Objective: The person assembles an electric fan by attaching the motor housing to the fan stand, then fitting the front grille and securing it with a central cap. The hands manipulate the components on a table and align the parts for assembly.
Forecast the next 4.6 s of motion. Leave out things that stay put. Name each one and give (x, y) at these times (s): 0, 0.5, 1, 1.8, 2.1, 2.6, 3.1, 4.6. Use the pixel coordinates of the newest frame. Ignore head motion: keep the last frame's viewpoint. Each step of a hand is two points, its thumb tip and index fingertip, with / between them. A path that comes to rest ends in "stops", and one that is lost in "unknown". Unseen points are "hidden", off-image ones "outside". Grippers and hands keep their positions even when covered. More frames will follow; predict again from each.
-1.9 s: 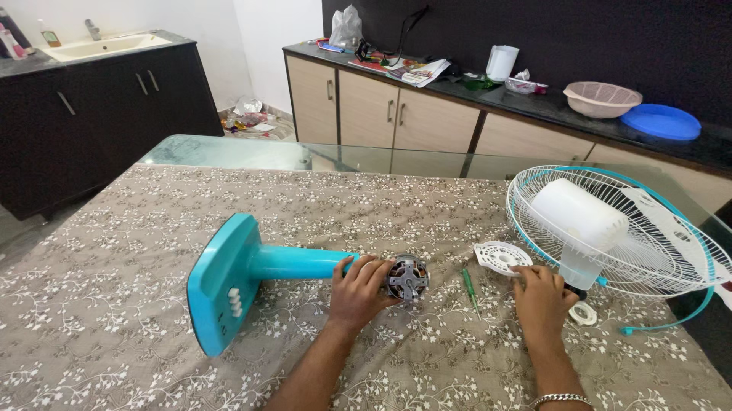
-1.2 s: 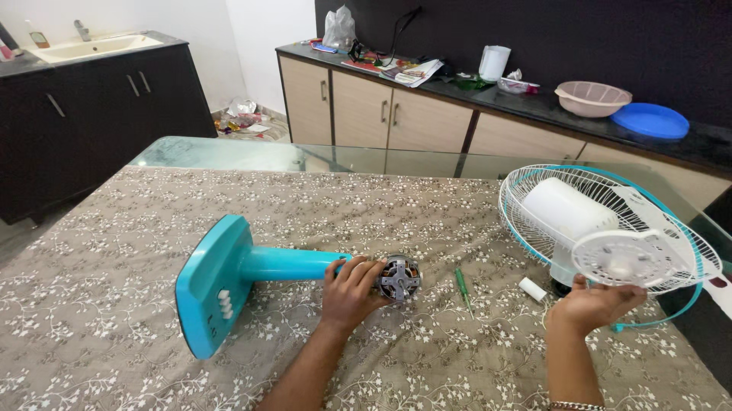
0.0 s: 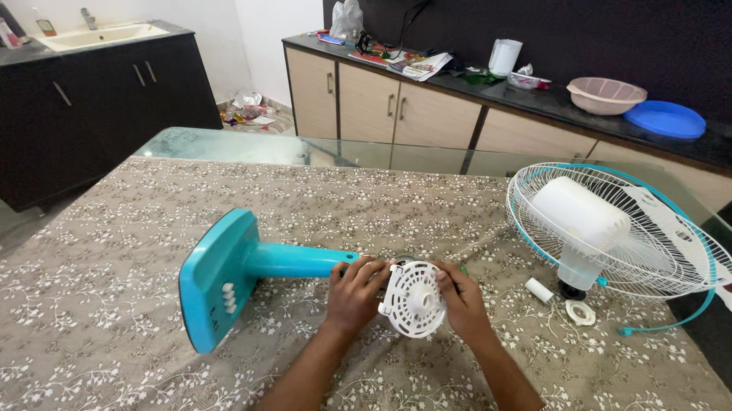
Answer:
white round vented motor cover: (414, 299) (409, 284) (405, 276) (408, 280) stops
left hand: (387, 285)/(388, 265) (394, 291)/(386, 266) (398, 290)/(374, 255) (409, 331)/(397, 261) (410, 304)/(401, 273) (410, 290)/(407, 273) (407, 285)/(406, 272) (408, 290)/(409, 282)
right hand: (440, 272)/(427, 263) (429, 264)/(425, 250) (436, 274)/(438, 246) (411, 285)/(411, 274) (410, 287)/(411, 274) (412, 286)/(412, 273) (411, 286)/(412, 275) (403, 310)/(420, 270)

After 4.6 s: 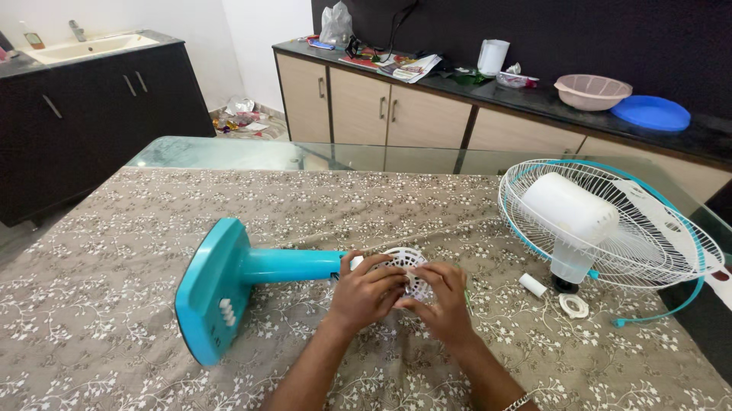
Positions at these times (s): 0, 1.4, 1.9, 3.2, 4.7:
right hand: (398, 309)/(414, 269) (399, 315)/(413, 259) (418, 297)/(436, 250) (484, 278)/(483, 277) (431, 291)/(426, 286)

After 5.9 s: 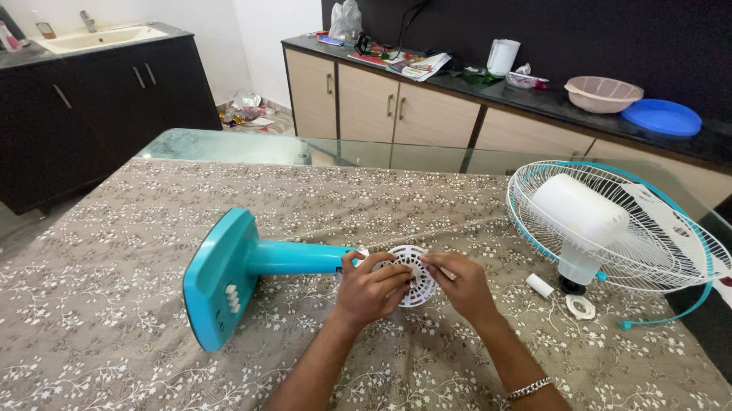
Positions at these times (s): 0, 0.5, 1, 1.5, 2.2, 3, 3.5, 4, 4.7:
right hand: (429, 269)/(425, 257) (419, 266)/(416, 260) (413, 271)/(410, 264) (415, 275)/(411, 266) (416, 282)/(412, 269) (412, 273)/(410, 263) (418, 275)/(412, 259) (481, 263)/(481, 257) (479, 275)/(482, 274)

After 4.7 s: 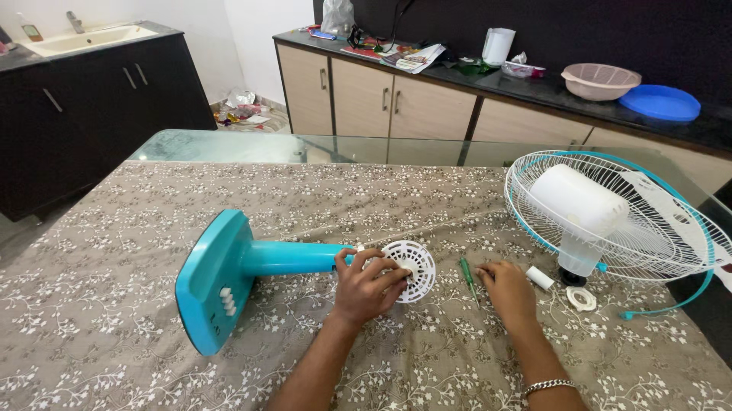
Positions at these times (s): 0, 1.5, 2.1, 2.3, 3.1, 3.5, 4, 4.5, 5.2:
small metal screw: hidden (441, 274) (440, 274) (438, 276) (440, 275) (439, 273) (439, 273) (421, 277) (419, 276)
right hand: (478, 271)/(481, 269) (448, 278)/(438, 267) (443, 276)/(435, 269) (441, 278)/(436, 271) (443, 277)/(443, 272) (443, 278)/(441, 273) (444, 278)/(441, 269) (424, 282)/(427, 275) (421, 283)/(424, 277)

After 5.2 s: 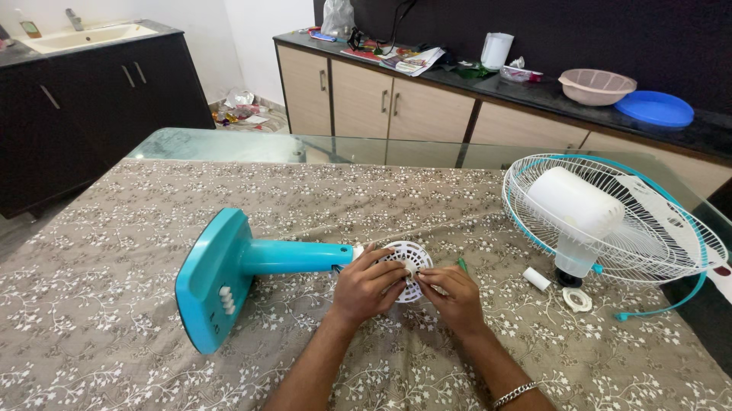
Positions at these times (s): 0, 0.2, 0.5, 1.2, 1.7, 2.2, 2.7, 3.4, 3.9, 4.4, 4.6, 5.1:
small metal screw: hidden hidden hidden hidden hidden hidden (465, 263) (411, 293) (409, 292) hidden hidden hidden
right hand: (419, 284)/(422, 277) (418, 285)/(422, 278) (419, 284)/(422, 277) (416, 283)/(420, 276) (433, 274)/(439, 267) (477, 276)/(490, 274) (468, 267)/(468, 263) (420, 299)/(415, 290) (412, 300)/(415, 291) (408, 302)/(411, 294) stops

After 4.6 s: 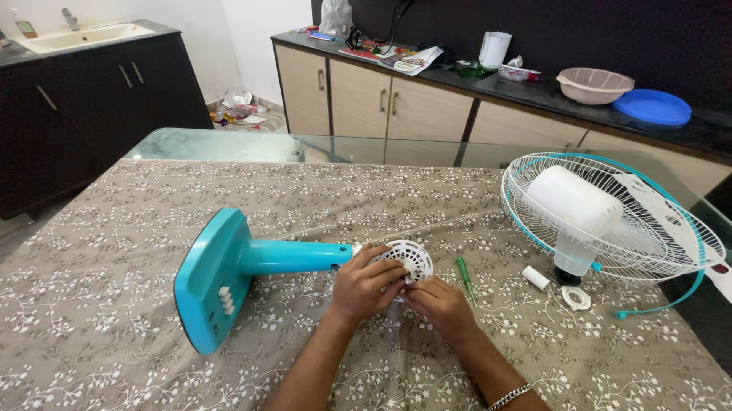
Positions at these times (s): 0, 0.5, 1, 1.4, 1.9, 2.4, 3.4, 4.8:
green screwdriver: (465, 275) (465, 275) (464, 273) (463, 272) (470, 255) (434, 259) (429, 263) hidden
right hand: (406, 300)/(410, 294) (404, 299)/(409, 292) (430, 276)/(443, 268) (457, 282)/(468, 275) (456, 260)/(453, 253) (420, 262)/(421, 252) (416, 265)/(424, 252) (404, 275)/(403, 265)

